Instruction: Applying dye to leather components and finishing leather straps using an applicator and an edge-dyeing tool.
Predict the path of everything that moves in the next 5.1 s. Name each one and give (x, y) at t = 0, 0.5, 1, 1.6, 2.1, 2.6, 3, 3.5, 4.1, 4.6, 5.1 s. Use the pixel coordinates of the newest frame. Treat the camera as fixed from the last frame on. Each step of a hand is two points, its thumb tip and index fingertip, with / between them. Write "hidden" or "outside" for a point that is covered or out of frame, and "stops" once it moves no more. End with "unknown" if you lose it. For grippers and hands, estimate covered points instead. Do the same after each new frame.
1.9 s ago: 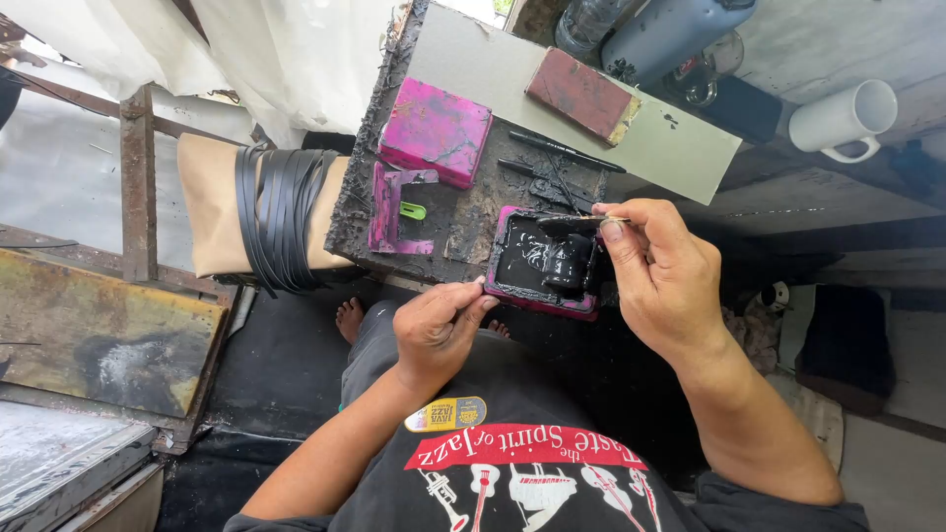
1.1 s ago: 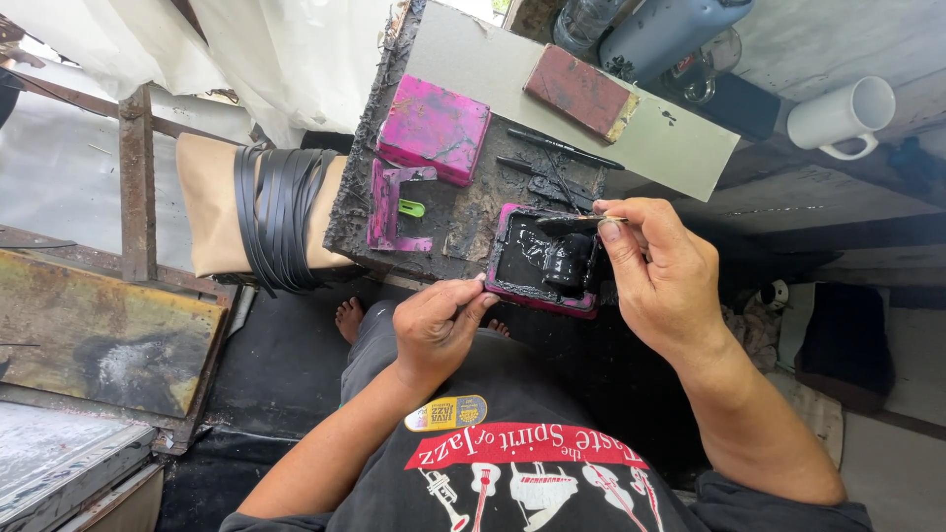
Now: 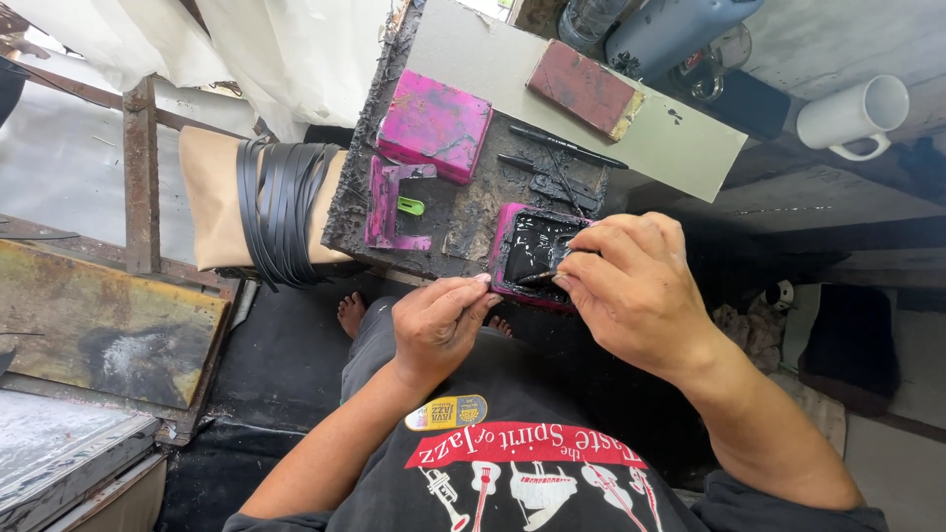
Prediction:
thin dye-stained applicator stick: (550, 273) (552, 279) (565, 227) (570, 230) (550, 241) (570, 281) (550, 225) (563, 280) (558, 270) stops
right hand: (560, 271)/(567, 269) (556, 273)/(564, 282) (565, 217)/(573, 228) (576, 216)/(582, 229) (553, 233)/(556, 240) (572, 280)/(574, 288) (549, 220)/(548, 224) (561, 283)/(565, 286) (555, 264)/(559, 278) (571, 270)/(576, 276) (642, 153)/(681, 100)

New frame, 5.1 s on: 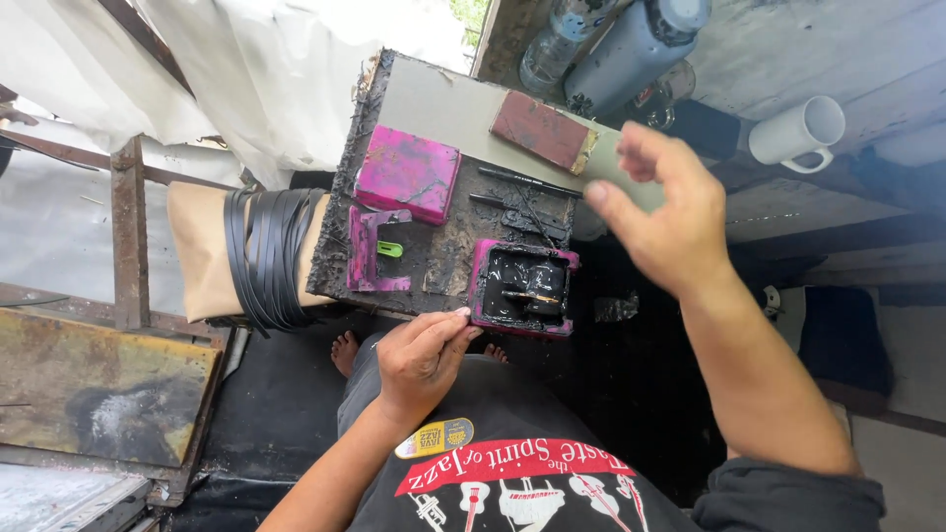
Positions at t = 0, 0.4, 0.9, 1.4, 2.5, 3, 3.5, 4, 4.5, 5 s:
clear plastic water bottle with blue cap: (559, 41) (573, 23) (579, 14) (782, 232) (715, 273) (715, 272) (703, 266) (698, 260) (643, 230) outside
right hand: (595, 187)/(625, 138) (559, 21)/outside (565, 11)/outside (730, 239)/(879, 171) (631, 303)/(619, 250) (626, 309)/(617, 256) (621, 299)/(611, 246) (617, 298)/(605, 243) (624, 272)/(640, 185) (584, 35)/outside

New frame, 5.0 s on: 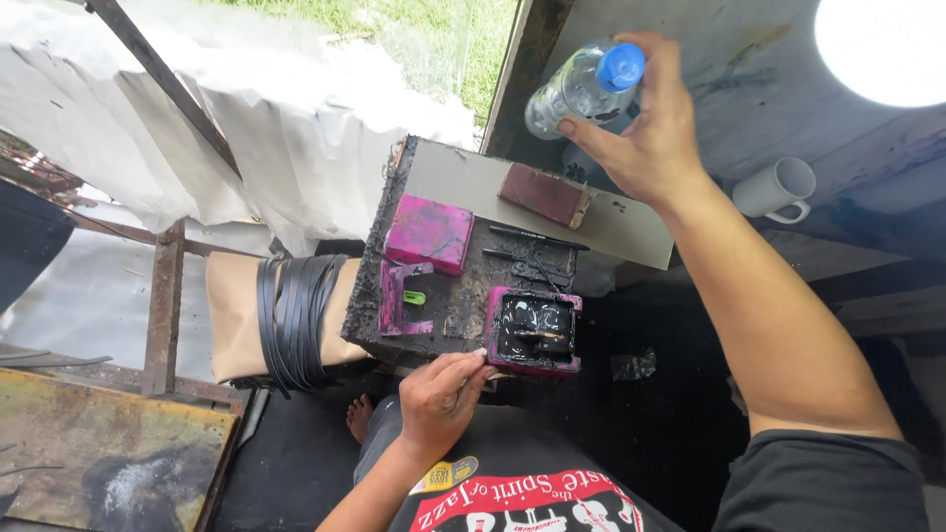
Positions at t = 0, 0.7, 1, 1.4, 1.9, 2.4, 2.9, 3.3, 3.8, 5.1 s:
thin dye-stained applicator stick: (542, 337) (542, 337) (542, 337) (542, 337) (542, 302) (532, 317) (531, 342) (534, 310) (532, 321) (532, 300)
clear plastic water bottle with blue cap: (582, 89) (551, 111) (554, 111) (543, 129) stops
right hand: (566, 121)/(622, 48) (539, 106)/(574, 78) (537, 108)/(580, 73) (563, 165)/(567, 149) (548, 299)/(558, 299) (531, 312)/(539, 317) (529, 331)/(541, 338) (535, 301)/(542, 312) (529, 312)/(539, 322) (535, 290)/(543, 302)

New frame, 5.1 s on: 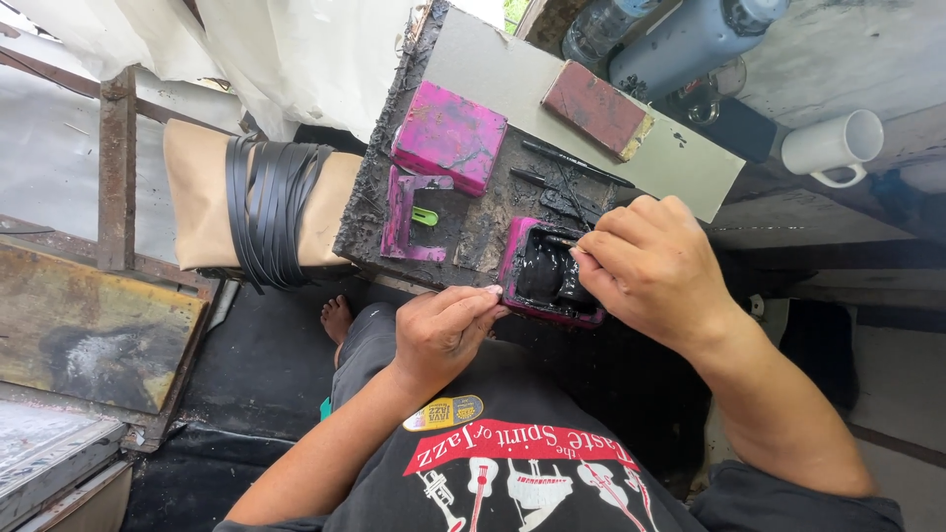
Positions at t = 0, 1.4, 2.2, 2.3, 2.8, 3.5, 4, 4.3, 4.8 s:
thin dye-stained applicator stick: (571, 245) (586, 259) (568, 257) (571, 270) (577, 293) (582, 256) (571, 296) (572, 261) (575, 286)
right hand: (586, 238)/(593, 253) (604, 252)/(608, 265) (580, 250)/(585, 264) (583, 262)/(591, 277) (589, 285)/(594, 296) (597, 249)/(604, 265) (581, 286)/(592, 297) (587, 257)/(594, 272) (594, 280)/(600, 294)

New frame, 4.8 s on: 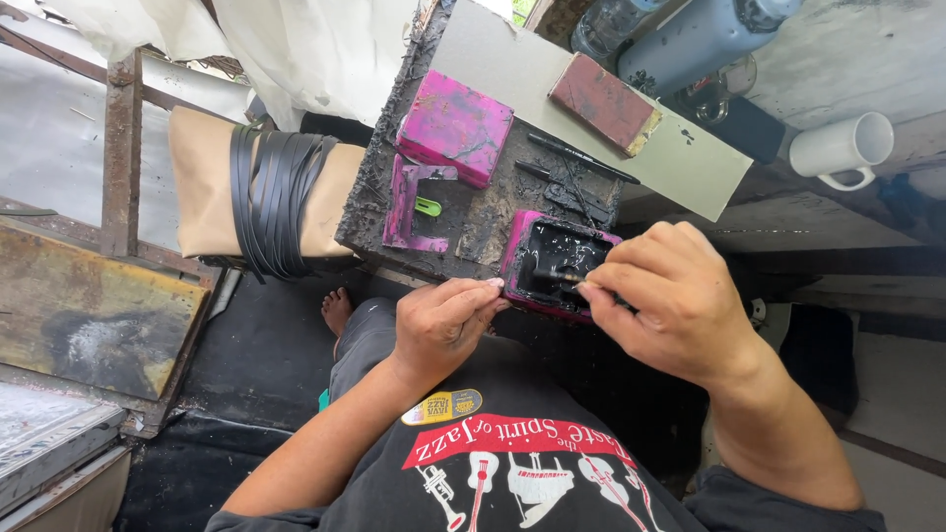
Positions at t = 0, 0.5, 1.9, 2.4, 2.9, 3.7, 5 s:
thin dye-stained applicator stick: (573, 279) (576, 253) (553, 241) (574, 239) (586, 266) (575, 238) (607, 304)
right hand: (592, 274)/(598, 288) (591, 248)/(595, 262) (561, 240)/(571, 244) (585, 239)/(595, 243) (595, 269)/(605, 271) (588, 235)/(595, 244) (628, 313)/(634, 320)

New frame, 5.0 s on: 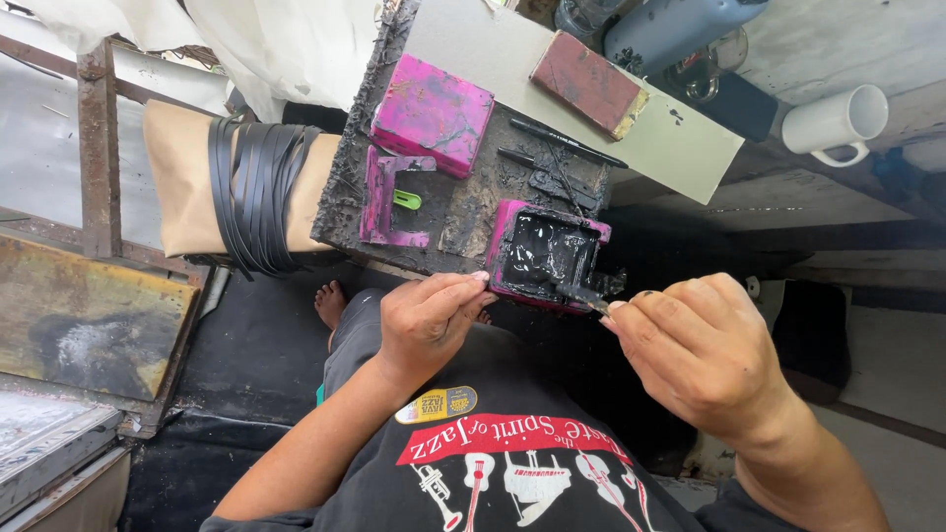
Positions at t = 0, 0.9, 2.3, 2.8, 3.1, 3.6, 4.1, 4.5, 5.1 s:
thin dye-stained applicator stick: (591, 300) (599, 294) (602, 275) (607, 270) (614, 262) (600, 298) (608, 274) (598, 292) (614, 278)
right hand: (613, 308)/(620, 315) (634, 300)/(637, 311) (627, 287)/(624, 289) (627, 279)/(624, 284) (641, 266)/(638, 272) (626, 310)/(625, 319) (628, 288)/(629, 291) (621, 306)/(621, 308) (643, 297)/(641, 296)

